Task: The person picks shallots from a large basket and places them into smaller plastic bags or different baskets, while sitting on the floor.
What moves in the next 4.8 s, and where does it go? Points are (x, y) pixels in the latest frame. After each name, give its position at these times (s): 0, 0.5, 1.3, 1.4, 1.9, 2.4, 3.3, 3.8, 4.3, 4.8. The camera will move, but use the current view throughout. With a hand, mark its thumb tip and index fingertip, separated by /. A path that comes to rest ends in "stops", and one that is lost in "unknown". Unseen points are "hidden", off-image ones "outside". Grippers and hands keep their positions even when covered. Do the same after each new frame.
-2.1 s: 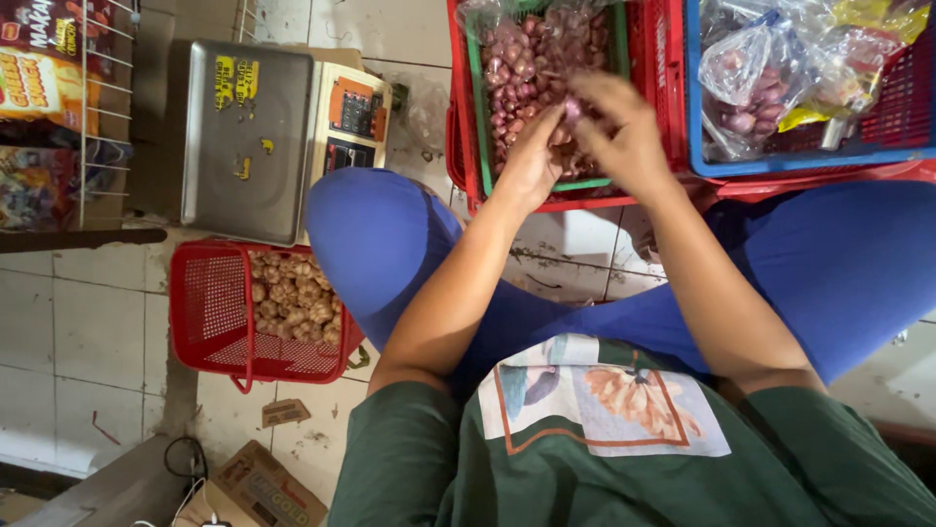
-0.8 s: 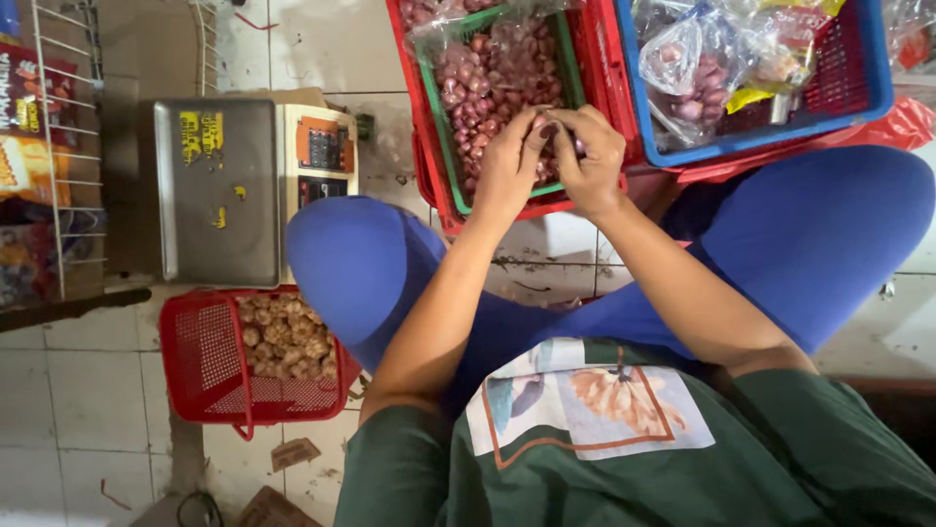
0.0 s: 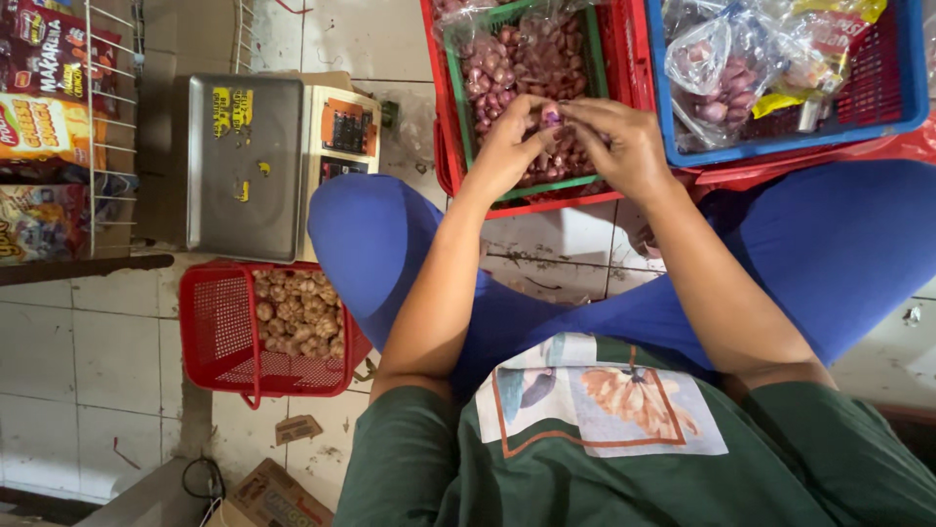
small clear plastic bag of shallots: (712, 78) (712, 78) (712, 78) (712, 78) (712, 78) (712, 78) (712, 78) (712, 78) (711, 86) (689, 98)
small purple shallot: (600, 139) (594, 139) (606, 133) (607, 133) (598, 136) (607, 131) (621, 123) hidden hidden hidden
round pink shallot: (551, 114) (556, 122) (558, 122) (558, 119) (556, 125) (559, 112) (577, 120) (586, 107) (779, 25) (722, 45)
left hand: (559, 131)/(554, 110) (564, 139)/(553, 124) (565, 139)/(554, 119) (565, 136)/(557, 111) (559, 141)/(554, 112) (558, 127)/(564, 94) (569, 128)/(571, 104) (581, 125)/(581, 91) (682, 81)/(681, 40) (688, 31)/(688, 28)
right hand: (576, 122)/(567, 104) (579, 125)/(583, 117) (573, 120)/(578, 118) (575, 120)/(580, 118) (579, 121)/(583, 120) (586, 111)/(588, 112) (589, 104)/(589, 108) (604, 90)/(590, 90) (781, 41)/outside (727, 61)/(715, 32)

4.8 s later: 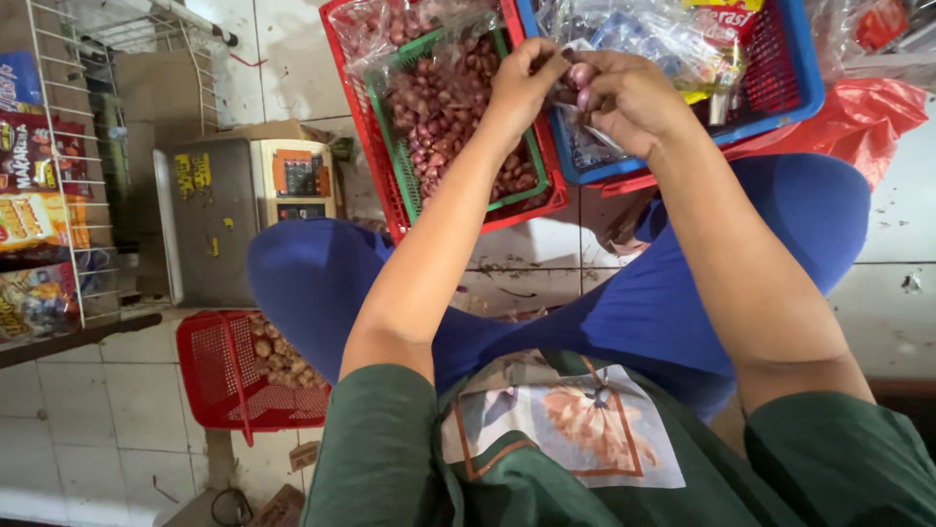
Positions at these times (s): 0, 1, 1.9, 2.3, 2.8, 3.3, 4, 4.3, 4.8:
small clear plastic bag of shallots: (588, 117) (622, 105) stops
few pink shallots: hidden hidden hidden hidden (466, 120) (461, 127) (461, 137) (461, 140) (473, 124)
left hand: (562, 60)/(563, 57) (424, 152)/(428, 143) (429, 150)/(426, 142) (435, 135)/(435, 131) (449, 137)/(448, 103) (440, 133)/(447, 131) (439, 140)/(452, 138) (452, 149)/(457, 145) (443, 144)/(458, 133)
right hand: (589, 89)/(572, 64) (512, 147)/(497, 139) (445, 218)/(443, 197) (456, 152)/(451, 149) (461, 126)/(454, 114) (443, 143)/(444, 124) (448, 131)/(452, 139) (461, 111)/(471, 131) (479, 98)/(478, 109)

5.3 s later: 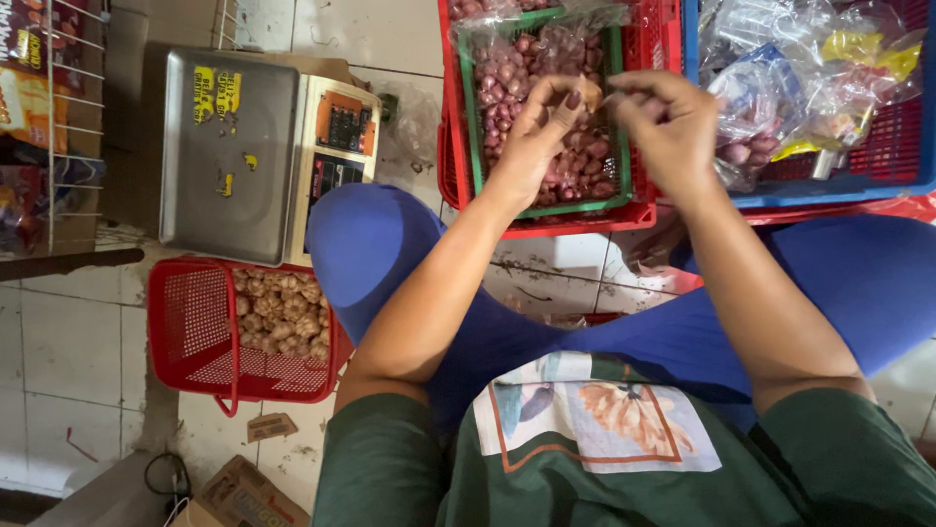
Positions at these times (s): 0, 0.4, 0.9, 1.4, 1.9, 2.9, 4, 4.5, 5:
small clear plastic bag of shallots: (746, 120) (746, 120) (746, 120) (746, 120) (746, 120) (746, 120) (709, 107) (710, 117) (734, 120)
few pink shallots: (652, 108) (631, 123) (630, 135) (618, 134) (660, 109) (630, 109) (779, 66) (755, 92) hidden
left hand: (574, 99)/(588, 97) (579, 103)/(589, 100) (588, 115)/(584, 107) (589, 120)/(581, 111) (579, 106)/(587, 85) (644, 129)/(626, 86) (712, 53)/(713, 52) (712, 67)/(717, 47) (673, 84)/(673, 63)
right hand: (616, 102)/(615, 75) (596, 118)/(601, 86) (603, 116)/(603, 94) (604, 121)/(613, 111) (636, 102)/(630, 91) (649, 91)/(626, 99) (769, 92)/(780, 61) (755, 102)/(754, 69) (768, 92)/(764, 73)

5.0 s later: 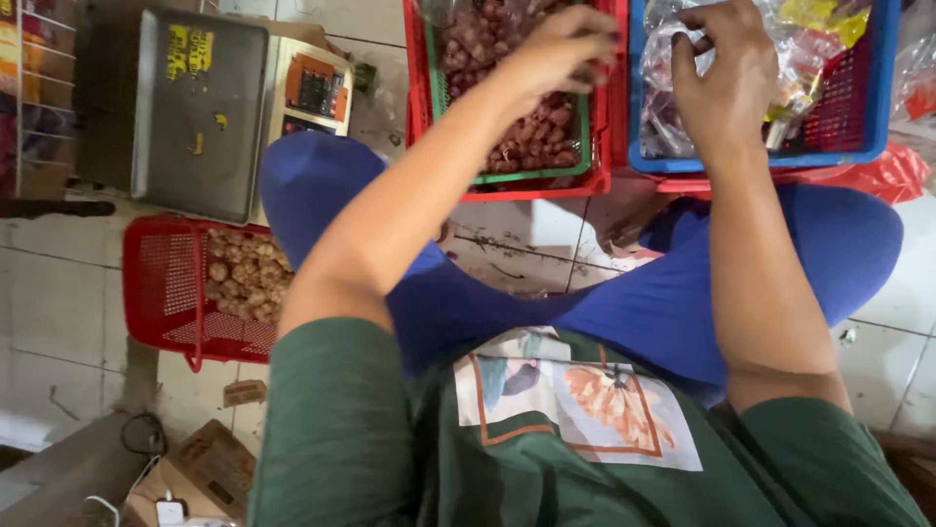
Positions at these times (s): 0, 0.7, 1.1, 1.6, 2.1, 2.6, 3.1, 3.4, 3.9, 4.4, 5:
small clear plastic bag of shallots: (670, 88) (695, 91) stops
handful of shallots: hidden hidden hidden (522, 77) (528, 34) (510, 38) (510, 37) (502, 50) (544, 49) (545, 48) (539, 38)
left hand: (606, 47)/(609, 26) (478, 114)/(473, 99) (476, 118)/(473, 112) (498, 38)/(520, 41) (498, 11)/(521, 11) (500, 10)/(526, 1) (498, 11)/(523, 4) (492, 18)/(509, 12) (532, 46)/(545, 50) (538, 48)/(559, 53) (531, 42)/(545, 41)
right hand: (688, 52)/(682, 31) (491, 104)/(487, 72) (511, 132)/(498, 102) (527, 53)/(523, 40) (549, 17)/outside (518, 61)/(522, 35) (578, 27)/(568, 48) (571, 44)/(562, 36) (583, 29)/(555, 24) (546, 48)/(539, 19) (550, 54)/(556, 47)

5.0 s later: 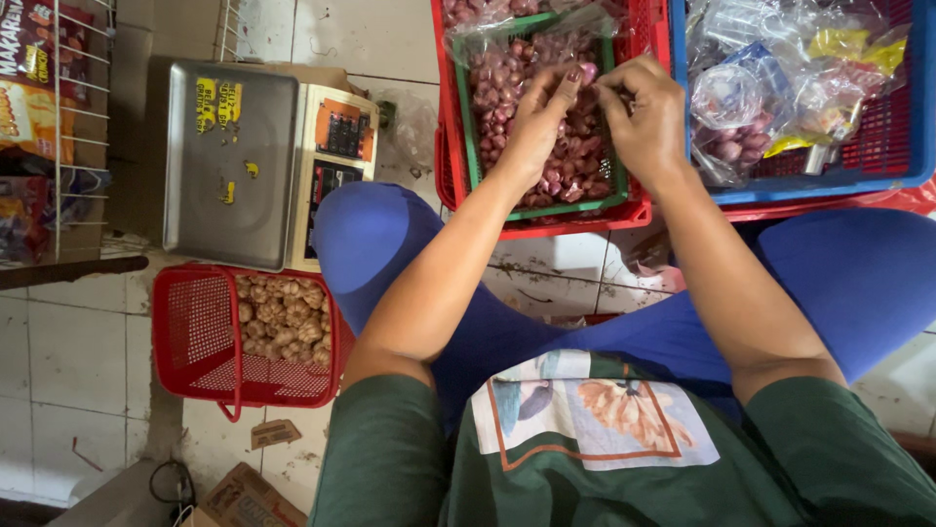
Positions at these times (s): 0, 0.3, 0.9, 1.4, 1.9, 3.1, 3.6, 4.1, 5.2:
handful of shallots: (582, 76) (581, 81) (549, 89) (561, 109) (571, 115) (585, 100) (576, 108) (600, 87) (575, 89)
left hand: (576, 80)/(587, 78) (583, 85)/(582, 91) (546, 66)/(562, 67) (555, 70)/(590, 75) (565, 81)/(585, 94) (577, 94)/(592, 101) (558, 91)/(566, 95) (564, 100)/(563, 80) (546, 67)/(565, 62)
right hand: (598, 91)/(604, 84) (608, 86)/(614, 78) (605, 98)/(594, 85) (630, 60)/(632, 41) (580, 102)/(587, 88) (613, 77)/(611, 78) (571, 115)/(581, 91) (612, 70)/(597, 69) (582, 96)/(583, 105)

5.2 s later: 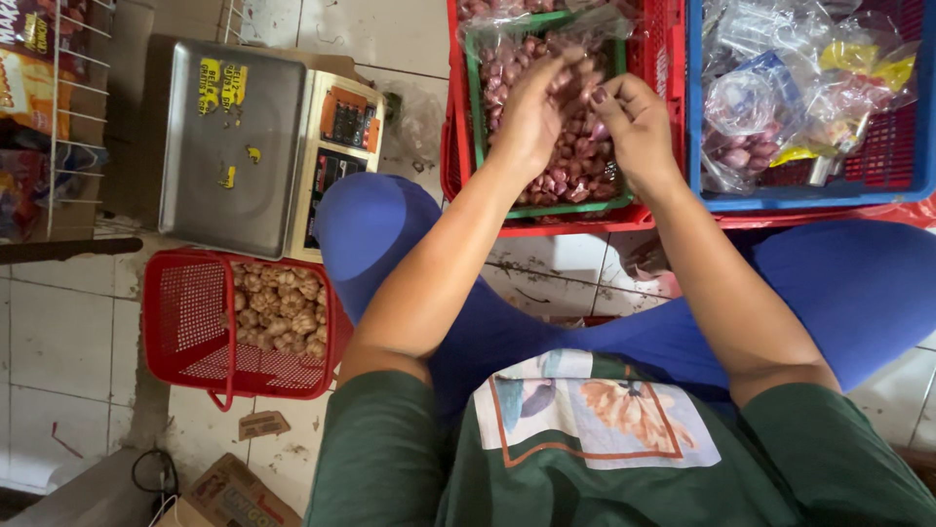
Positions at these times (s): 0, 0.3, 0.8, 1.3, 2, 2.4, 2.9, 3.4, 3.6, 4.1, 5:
small clear plastic bag of shallots: (743, 124) (743, 124) (743, 124) (743, 124) (743, 124) (743, 124) (743, 124) (716, 120) (726, 135) (733, 128) (874, 153)
handful of shallots: (588, 88) (591, 90) (580, 81) (584, 87) (621, 142) (624, 156) (806, 96) (806, 99) (838, 88) (788, 103) hidden
left hand: (559, 64)/(578, 61) (582, 83)/(594, 89) (580, 78)/(578, 75) (581, 71)/(565, 85) (569, 71)/(578, 60) (629, 122)/(647, 105) (630, 120)/(646, 93) (698, 80)/(702, 69) (728, 97)/(723, 99) (729, 87)/(732, 77) (880, 139)/(898, 115)
right hand: (595, 95)/(595, 104) (595, 96)/(598, 112) (595, 97)/(603, 70) (591, 99)/(589, 96) (621, 104)/(613, 111) (647, 112)/(630, 129) (821, 62)/(810, 72) (870, 66)/(839, 60) (894, 57)/(866, 54) (853, 46)/(825, 80) (898, 158)/(910, 147)

